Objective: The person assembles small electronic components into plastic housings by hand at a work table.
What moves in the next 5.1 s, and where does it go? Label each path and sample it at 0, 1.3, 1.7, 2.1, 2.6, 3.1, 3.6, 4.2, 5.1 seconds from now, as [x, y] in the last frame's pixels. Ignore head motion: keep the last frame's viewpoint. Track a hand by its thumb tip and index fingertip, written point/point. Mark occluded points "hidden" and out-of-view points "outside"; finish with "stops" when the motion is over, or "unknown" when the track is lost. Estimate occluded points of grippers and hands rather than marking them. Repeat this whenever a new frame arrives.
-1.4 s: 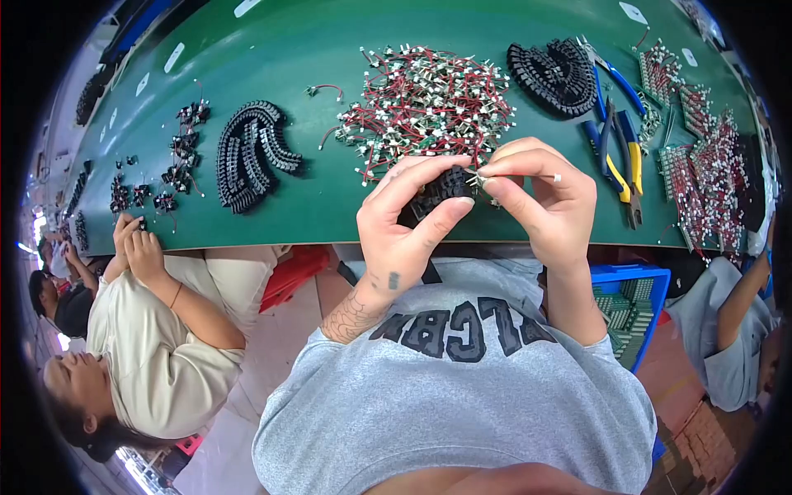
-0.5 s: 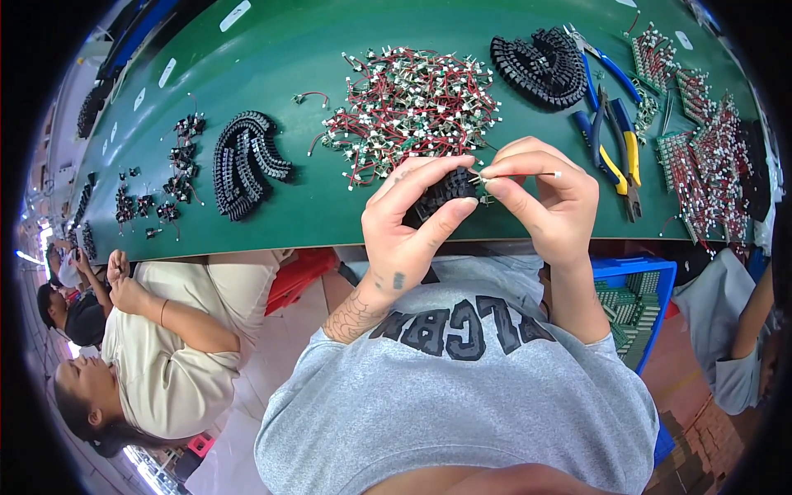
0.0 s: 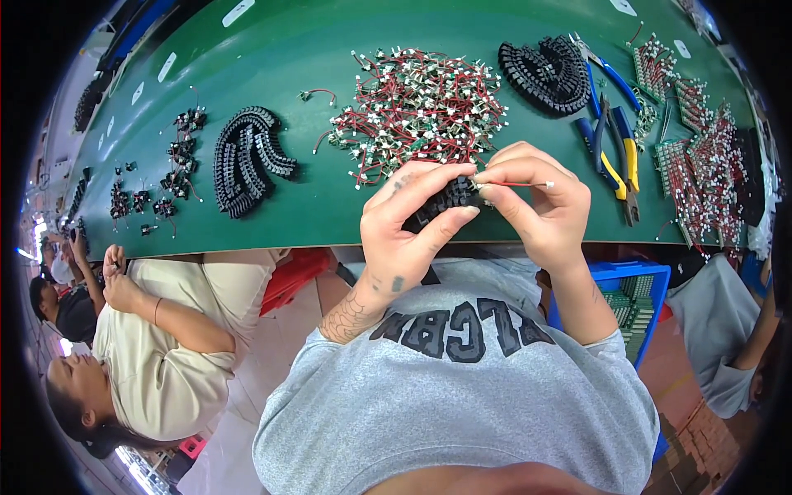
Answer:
bunch of black plastic housings: [448, 197] [218, 273] [219, 243] [220, 221] [229, 217] [234, 222] [239, 221] [224, 232] [218, 234]
small circuit board with red wire: [493, 184] [175, 126] stops
small circuit board with red wire: [312, 94] [312, 94] [311, 110] [292, 97] [323, 155] [316, 163] [312, 161] [297, 171] [187, 174]
small circuit board with red wire: hidden hidden hidden hidden [209, 153] [209, 153] [209, 153] [204, 165] [199, 182]
left hand: [467, 213]/[466, 167] [226, 270]/[210, 236] [231, 239]/[214, 205] [229, 218]/[219, 187] [247, 219]/[229, 194] [250, 224]/[234, 199] [257, 221]/[241, 198] [240, 227]/[223, 207] [238, 231]/[216, 210]
right hand: [483, 195]/[481, 182] [192, 139]/[191, 133] [222, 138]/[218, 130] [173, 139]/[175, 134] [237, 190]/[227, 189] [241, 203]/[242, 196] [242, 202]/[248, 198] [213, 204]/[220, 204] [214, 157]/[207, 159]

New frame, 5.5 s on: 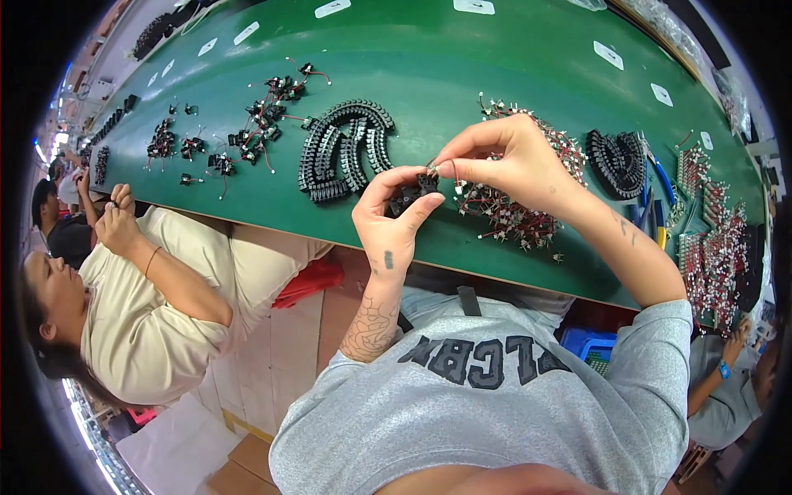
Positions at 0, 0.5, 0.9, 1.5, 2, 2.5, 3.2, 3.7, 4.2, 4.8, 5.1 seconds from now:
bunch of black plastic housings: [410, 194] [409, 199] [397, 204] [387, 206] [392, 207] [423, 186] [425, 181] [423, 181] [420, 187] [420, 194] [421, 198]
small circuit board with red wire: [439, 168] [442, 188] [424, 191] [412, 187] hidden hidden hidden hidden hidden hidden hidden
small circuit board with red wire: hidden hidden hidden hidden hidden hidden [488, 97] [472, 133] [446, 168] [447, 172] [448, 175]
left hand: [437, 199]/[416, 172] [439, 202]/[420, 178] [430, 199]/[412, 178] [418, 205]/[400, 186] [389, 187]/[375, 157] [423, 178]/[416, 150] [437, 187]/[425, 146] [442, 188]/[432, 155] [439, 194]/[430, 163] [445, 203]/[434, 170] [445, 206]/[438, 176]
right hand: [451, 175]/[444, 173] [451, 184]/[448, 185] [438, 190]/[436, 192] [424, 193]/[424, 194] [338, 59]/[331, 55] [497, 101]/[488, 94] [491, 97]/[482, 87] [491, 140]/[478, 133] [472, 175]/[466, 173] [463, 185]/[463, 186] [465, 189]/[465, 191]

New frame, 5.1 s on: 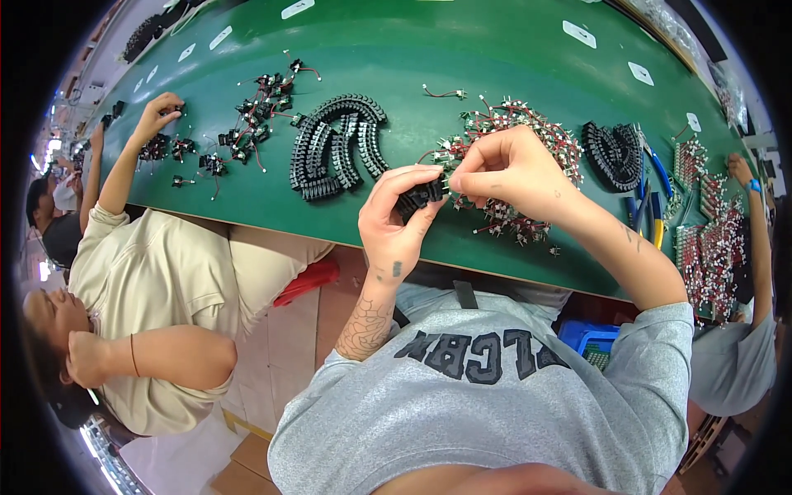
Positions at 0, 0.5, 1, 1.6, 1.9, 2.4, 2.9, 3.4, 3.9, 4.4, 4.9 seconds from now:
bunch of black plastic housings: [417, 197] [415, 203] [345, 200] [354, 203] [365, 193] [382, 189] [386, 197] [386, 196] [387, 196] [377, 225] [386, 339]
small circuit board with red wire: [444, 173] [443, 177] [377, 162] [289, 67] [290, 71] [290, 71] [290, 71] [290, 71] [290, 71] [290, 71] hidden
small circuit board with red wire: [445, 94] [445, 94] [445, 94] [445, 94] [445, 94] [439, 105] [421, 172] [418, 169] [417, 169] [404, 203] [287, 144]
left hand: [441, 204]/[434, 174] [439, 209]/[434, 183] [364, 183]/[337, 161] [374, 197]/[356, 174] [379, 185]/[363, 161] [402, 186]/[390, 157] [412, 194]/[400, 166] [413, 194]/[399, 166] [413, 195]/[399, 169] [406, 215]/[390, 185] [369, 330]/[363, 277]
right hand: [463, 187]/[462, 190] [460, 190]/[457, 195] [374, 150]/[378, 158] [285, 74]/[299, 66] [457, 74]/[450, 60] [444, 126]/[435, 118] [431, 172]/[424, 167] [435, 172]/[426, 168] [431, 174]/[422, 170] [417, 202]/[408, 199] [303, 160]/[299, 128]

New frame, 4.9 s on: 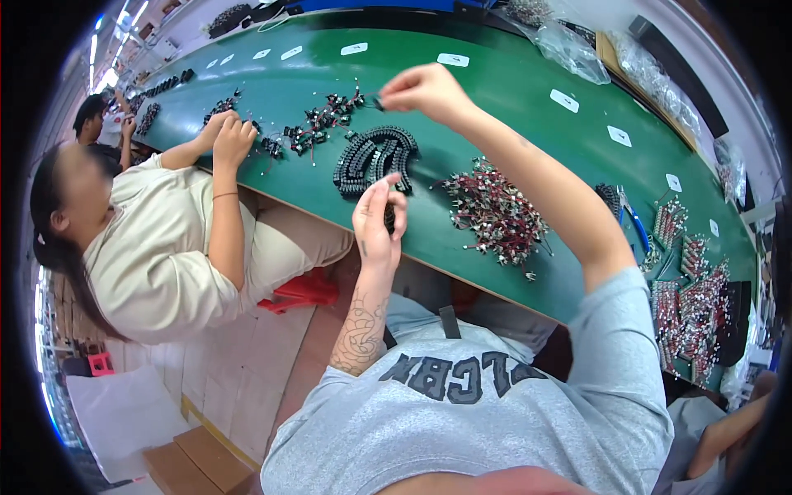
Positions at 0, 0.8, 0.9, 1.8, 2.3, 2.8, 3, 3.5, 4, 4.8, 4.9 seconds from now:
bunch of black plastic housings: [390, 214] [423, 208] [422, 188] [515, 161] [521, 160] [519, 163] [523, 168] [517, 188] [525, 192] [520, 177] [518, 178]
small circuit board with red wire: hidden [459, 162] [462, 147] [545, 161] [550, 162] [544, 160] [543, 167] [542, 188] [544, 192] [541, 171] [539, 172]
left hand: [384, 195]/[388, 175] [423, 195]/[428, 177] [422, 175]/[429, 161] [516, 164]/[522, 147] [524, 172]/[526, 147] [528, 174]/[530, 153] [527, 178]/[529, 156] [528, 204]/[531, 175] [529, 204]/[536, 178] [523, 187]/[530, 161] [522, 188]/[528, 163]
right hand: [386, 106]/[385, 98] [459, 165]/[460, 161] [461, 136]/[461, 137] [548, 171]/[549, 156] [550, 174]/[550, 157] [546, 172]/[549, 156] [544, 177]/[546, 161] [545, 198]/[548, 187] [547, 196]/[548, 193] [535, 174]/[536, 176] [533, 175]/[534, 177]

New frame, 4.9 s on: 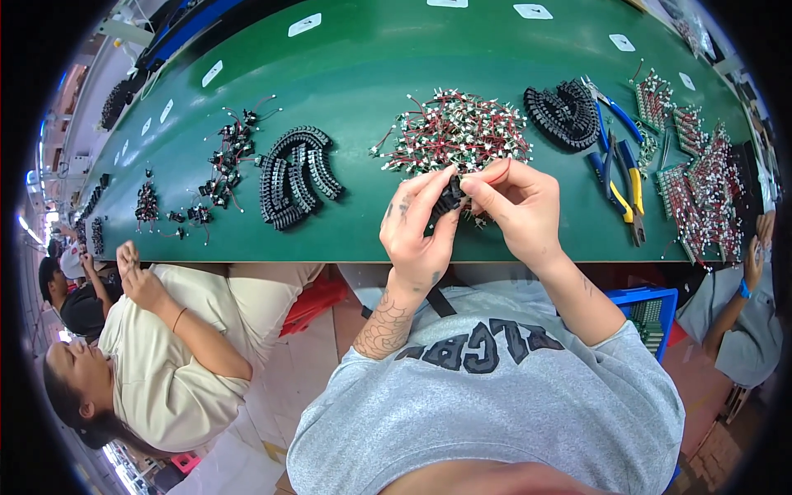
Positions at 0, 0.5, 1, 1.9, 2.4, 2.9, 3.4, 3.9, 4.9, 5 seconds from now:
bunch of black plastic housings: [445, 198] [442, 206] [451, 210] [281, 232] [293, 223] [293, 215] [301, 216] [307, 217] [310, 225] [307, 226]
small circuit board with red wire: [476, 176] [475, 189] [481, 190] [281, 189] hidden hidden hidden hidden hidden hidden
small circuit board with red wire: hidden hidden hidden hidden hidden [292, 168] [302, 208] [305, 208] [306, 219] [303, 218]
left hand: [458, 205]/[452, 170] [462, 220]/[450, 180] [473, 220]/[461, 181] [286, 231]/[285, 208] [302, 223]/[297, 203] [298, 217]/[293, 196] [303, 221]/[298, 197] [320, 225]/[300, 202] [327, 234]/[305, 207] [322, 233]/[299, 205]
right hand: [467, 186]/[470, 188] [478, 198]/[480, 196] [484, 207]/[484, 204] [283, 195]/[289, 196] [301, 158]/[289, 153] [302, 178]/[292, 175] [316, 204]/[301, 201] [322, 208]/[308, 203] [315, 216]/[311, 213] [311, 214]/[310, 211]

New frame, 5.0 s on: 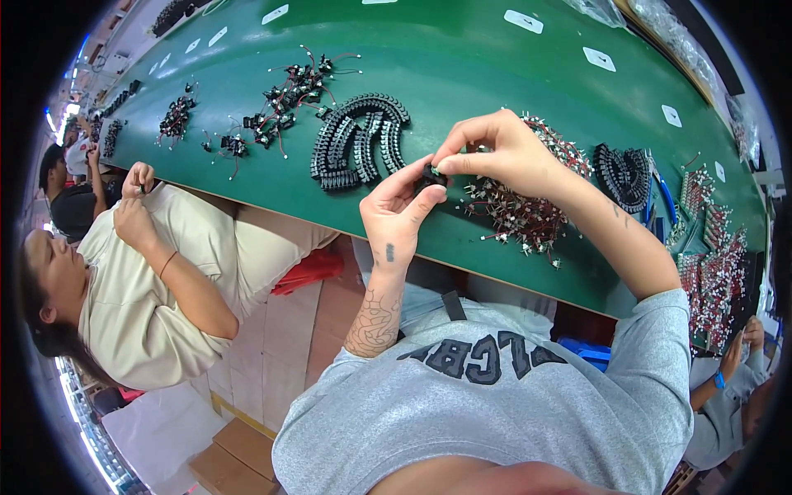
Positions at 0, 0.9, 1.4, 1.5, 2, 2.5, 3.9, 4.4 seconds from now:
bunch of black plastic housings: [427, 181] [424, 179] [431, 182] [432, 181] [428, 182] [424, 182] [414, 199] [411, 187]
small circuit board with red wire: hidden [482, 122] [479, 141] [475, 149] [445, 174] [445, 171] [430, 188] [344, 48]
left hand: [443, 195]/[425, 156] [430, 180]/[430, 154] [445, 188]/[440, 156] [446, 189]/[439, 153] [441, 197]/[428, 162] [437, 198]/[422, 169] [430, 210]/[409, 188] [433, 199]/[406, 170]
right hand: [451, 170]/[447, 167] [499, 115]/[496, 107] [489, 146]/[480, 134] [484, 153]/[475, 142] [462, 179]/[451, 170] [458, 169]/[456, 168] [432, 188]/[440, 193] [363, 45]/[362, 44]

